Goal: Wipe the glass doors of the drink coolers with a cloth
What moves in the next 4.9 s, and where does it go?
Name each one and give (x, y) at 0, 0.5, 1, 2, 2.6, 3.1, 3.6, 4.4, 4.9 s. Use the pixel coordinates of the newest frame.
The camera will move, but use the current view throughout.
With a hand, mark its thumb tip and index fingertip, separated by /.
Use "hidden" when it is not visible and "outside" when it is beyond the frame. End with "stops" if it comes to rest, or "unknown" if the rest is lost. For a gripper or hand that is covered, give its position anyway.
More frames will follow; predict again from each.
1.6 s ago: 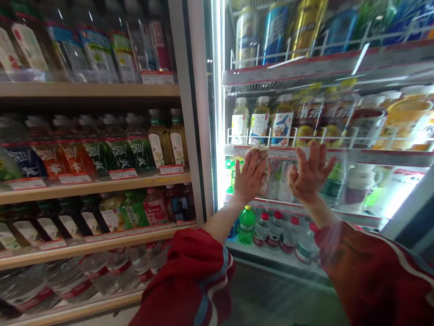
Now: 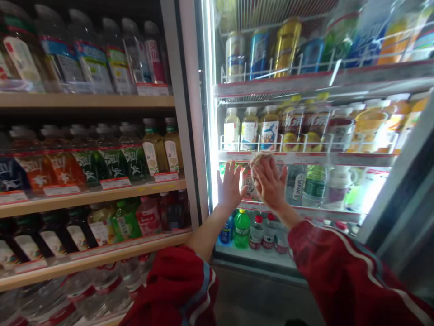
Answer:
beige wiping cloth: (262, 166) (266, 172) (284, 169) (282, 171) (269, 171) (244, 168) (230, 175) (264, 172) (271, 176)
left hand: (246, 185)/(239, 166) (247, 185)/(241, 166) (247, 187)/(243, 168) (257, 189)/(254, 169) (241, 195)/(238, 177) (224, 204)/(220, 186) (219, 209)/(214, 191) (235, 208)/(231, 190) (245, 203)/(241, 183)
right hand: (258, 178)/(255, 165) (262, 185)/(257, 173) (273, 183)/(271, 168) (277, 183)/(275, 168) (264, 184)/(259, 171) (243, 183)/(236, 171) (233, 191)/(223, 180) (258, 189)/(255, 175) (266, 192)/(264, 177)

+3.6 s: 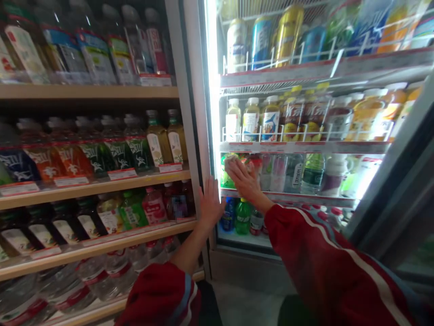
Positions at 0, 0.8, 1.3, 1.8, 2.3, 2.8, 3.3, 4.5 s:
beige wiping cloth: (232, 165) (265, 161) (271, 164) (272, 174) (282, 174) (311, 168) (327, 167) (303, 174)
left hand: (222, 197)/(216, 181) (237, 195)/(233, 179) (246, 191)/(242, 172) (255, 190)/(253, 171) (266, 192)/(265, 173) (266, 192)/(266, 174) (266, 190)/(266, 172) (270, 191)/(271, 172)
right hand: (235, 180)/(225, 170) (259, 177)/(256, 163) (266, 180)/(265, 166) (270, 188)/(265, 174) (280, 187)/(276, 174) (296, 180)/(300, 165) (306, 177)/(317, 162) (294, 186)/(292, 174)

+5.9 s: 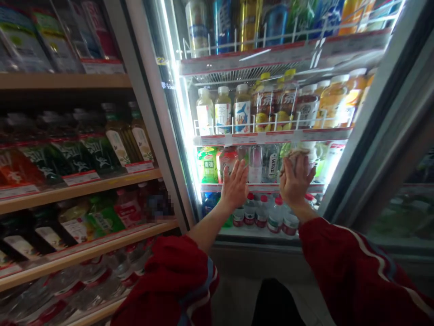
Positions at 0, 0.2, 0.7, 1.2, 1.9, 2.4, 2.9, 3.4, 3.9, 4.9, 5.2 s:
beige wiping cloth: (296, 162) (264, 173) (253, 170) (245, 164) (211, 175) (198, 180) (212, 167) (221, 159) (224, 176) (255, 159) (249, 169)
left hand: (245, 185)/(248, 167) (243, 189)/(246, 172) (231, 189)/(232, 172) (217, 190)/(217, 171) (198, 202)/(197, 184) (190, 203)/(189, 185) (198, 206)/(196, 187) (200, 200)/(198, 181) (204, 198)/(203, 178) (213, 198)/(212, 177) (217, 197)/(216, 178)
right hand: (280, 174)/(281, 161) (262, 185)/(256, 175) (250, 182)/(244, 170) (241, 179)/(235, 168) (215, 186)/(203, 177) (206, 190)/(193, 182) (215, 182)/(203, 171) (220, 175)/(211, 163) (230, 187)/(218, 178) (251, 173)/(246, 161) (251, 183)/(243, 172)

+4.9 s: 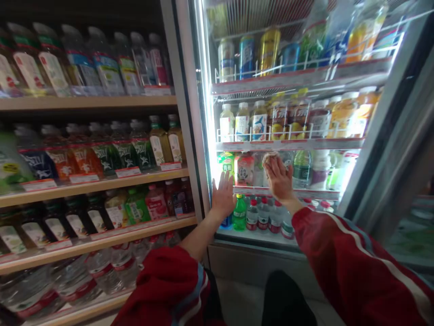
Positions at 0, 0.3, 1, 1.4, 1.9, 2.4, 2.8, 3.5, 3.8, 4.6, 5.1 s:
beige wiping cloth: (271, 162) (266, 171) (274, 175) (268, 175) (260, 168) (239, 175) (228, 172) (228, 183) (234, 181) (237, 177) (238, 184)
left hand: (233, 194)/(233, 176) (237, 194)/(237, 177) (239, 194)/(239, 176) (243, 196)/(244, 178) (233, 199)/(232, 182) (225, 197)/(225, 181) (218, 201)/(218, 184) (218, 203)/(218, 187) (221, 204)/(222, 187) unknown
right hand: (268, 175)/(263, 164) (267, 184)/(260, 173) (272, 187)/(265, 177) (269, 186)/(261, 176) (261, 182)/(253, 171) (243, 187)/(233, 178) (233, 183)/(222, 175) (234, 190)/(222, 183) (239, 191)/(229, 183) (241, 189)/(231, 181) (243, 193)/(232, 184)

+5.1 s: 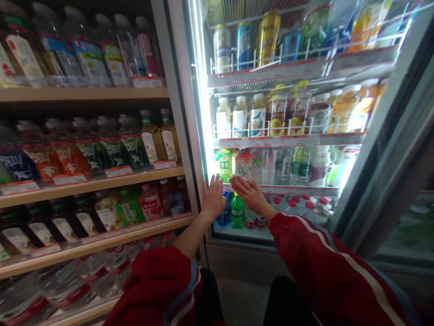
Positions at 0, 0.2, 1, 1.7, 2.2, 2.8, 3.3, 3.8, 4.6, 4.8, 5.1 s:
beige wiping cloth: (236, 182) (246, 170) (275, 172) (290, 182) (303, 184) (333, 173) (360, 174) (342, 145) (244, 134) (239, 138) (240, 135)
left hand: (221, 196)/(222, 179) (224, 198)/(225, 182) (248, 198)/(251, 181) (268, 199)/(274, 183) (280, 200)/(286, 186) (295, 201)/(304, 186) (300, 198)/(310, 182) (276, 180)/(284, 165) (238, 179)/(238, 163) (236, 170)/(234, 156) (244, 152)/(244, 137)
right hand: (240, 191)/(229, 183) (247, 185)/(240, 173) (271, 186)/(266, 174) (287, 193)/(281, 182) (298, 196)/(294, 183) (321, 185)/(321, 172) (341, 184)/(350, 172) (326, 156)/(335, 140) (244, 150)/(239, 136) (239, 154)/(233, 137) (245, 156)/(241, 135)

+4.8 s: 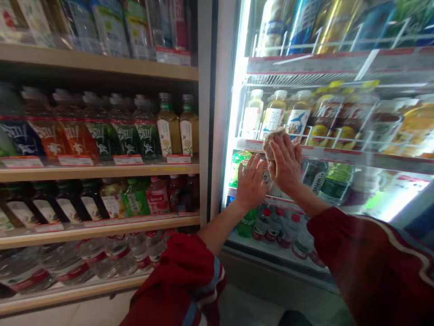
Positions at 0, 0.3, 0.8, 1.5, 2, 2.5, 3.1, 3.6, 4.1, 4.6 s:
beige wiping cloth: (275, 142) (279, 139) (264, 138) (256, 115) (253, 114) (254, 118) (281, 124) (332, 124) (346, 124) (365, 128)
left hand: (263, 181)/(263, 163) (281, 162)/(283, 143) (270, 151)/(269, 132) (263, 131)/(265, 108) (262, 131)/(262, 107) (262, 134)/(263, 110) (273, 147)/(276, 116) (268, 138)/(270, 116) (267, 138)/(270, 116) (297, 146)/(306, 125)
right hand: (269, 162)/(267, 141) (279, 166)/(281, 140) (314, 149)/(325, 126) (315, 146)/(323, 126) (317, 145)/(320, 127) (316, 146)/(323, 124) (279, 139)/(276, 122) (308, 136)/(320, 116) (326, 138)/(335, 116) (343, 144)/(347, 124)

